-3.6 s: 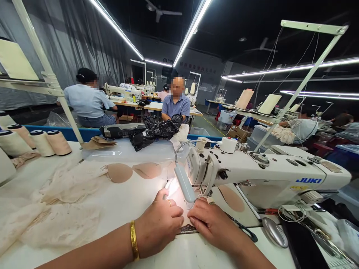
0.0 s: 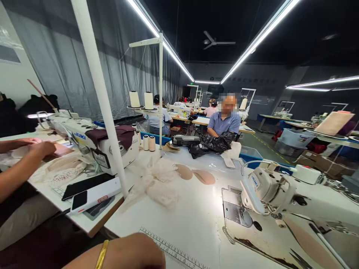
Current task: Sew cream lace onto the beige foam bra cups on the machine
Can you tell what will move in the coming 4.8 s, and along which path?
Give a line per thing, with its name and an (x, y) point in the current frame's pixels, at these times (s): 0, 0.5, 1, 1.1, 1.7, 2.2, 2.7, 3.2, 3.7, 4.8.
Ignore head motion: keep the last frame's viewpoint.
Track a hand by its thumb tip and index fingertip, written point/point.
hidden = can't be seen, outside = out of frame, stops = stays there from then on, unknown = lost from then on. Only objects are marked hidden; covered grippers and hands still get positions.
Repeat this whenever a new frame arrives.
black thread snips: (300, 260) (300, 260) (304, 252) (306, 256) (244, 238) (307, 262) stops
pile of cream lace pieces: (159, 183) (159, 182) (159, 176) stops
sheer cream lace piece: hidden hidden hidden hidden (228, 230) (212, 221) (213, 224) (204, 214) (205, 214) (221, 229)
beige foam bra cup: (184, 172) (184, 172) (184, 172) (184, 172) (184, 172) (184, 172) (184, 172) (184, 172) (182, 165) (215, 216)

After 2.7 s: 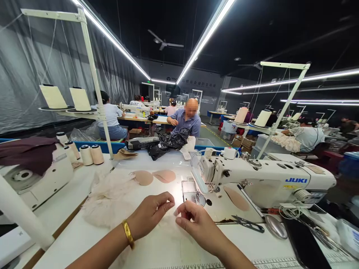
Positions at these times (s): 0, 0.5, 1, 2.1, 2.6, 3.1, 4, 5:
sheer cream lace piece: (171, 228) (163, 221) (165, 220) (180, 227) (177, 218) (190, 213) (191, 213) (193, 213)
beige foam bra cup: (143, 178) (143, 178) (141, 174) (175, 217) (176, 207) (191, 206) (191, 206) (196, 208)
left hand: (172, 201)/(170, 210) (167, 181)/(169, 178) (166, 174)/(165, 170) (173, 223)/(182, 200) (169, 212)/(169, 210) (187, 212)/(183, 215) (186, 206)/(186, 213) (187, 206)/(191, 213)
right hand: (178, 220)/(177, 217) (179, 205)/(183, 211) (179, 204)/(182, 211) (179, 212)/(182, 212) unknown

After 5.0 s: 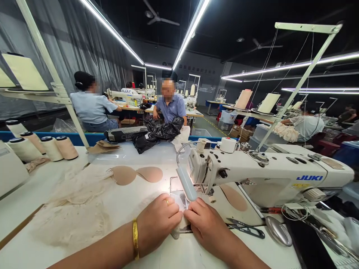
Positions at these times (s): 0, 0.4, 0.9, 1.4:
sheer cream lace piece: (179, 220) (178, 214) (181, 210) (181, 209)
beige foam bra cup: (182, 214) (180, 212) (182, 205) (183, 201)
left hand: (171, 214)/(175, 222) (175, 216)/(174, 223) (181, 208)/(179, 212) (184, 203)/(184, 206)
right hand: (195, 219)/(192, 225) (194, 218)/(186, 221) (195, 214)/(190, 218) (198, 214)/(191, 214)

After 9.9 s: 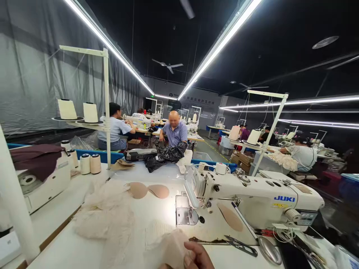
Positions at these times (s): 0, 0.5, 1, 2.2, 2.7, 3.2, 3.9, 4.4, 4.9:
sheer cream lace piece: hidden hidden (174, 256) (183, 255) (178, 238) (195, 253) (197, 250) (196, 250) (192, 240)
beige foam bra cup: hidden hidden (177, 263) (186, 264) (185, 247) (191, 236) (194, 231) (194, 231) (191, 222)

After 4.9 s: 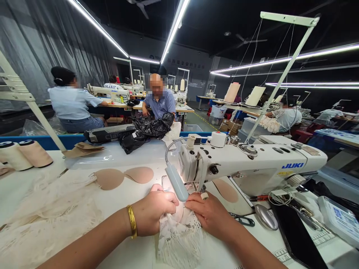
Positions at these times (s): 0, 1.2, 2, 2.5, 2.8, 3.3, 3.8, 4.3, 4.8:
sheer cream lace piece: (181, 233) (179, 220) (171, 196) (175, 200) (187, 208) (180, 205) (177, 201) (179, 202) (180, 204)
beige foam bra cup: (178, 211) (175, 204) (174, 208) (178, 206) (182, 206) (180, 205) (177, 201) stops
right hand: (198, 208)/(186, 213) (199, 199)/(191, 199) (195, 208)/(191, 211) (205, 213)/(200, 217) (200, 201)/(203, 212) (192, 206)/(184, 201) (192, 205)/(185, 204) (196, 198)/(191, 198) (196, 198)/(192, 200)

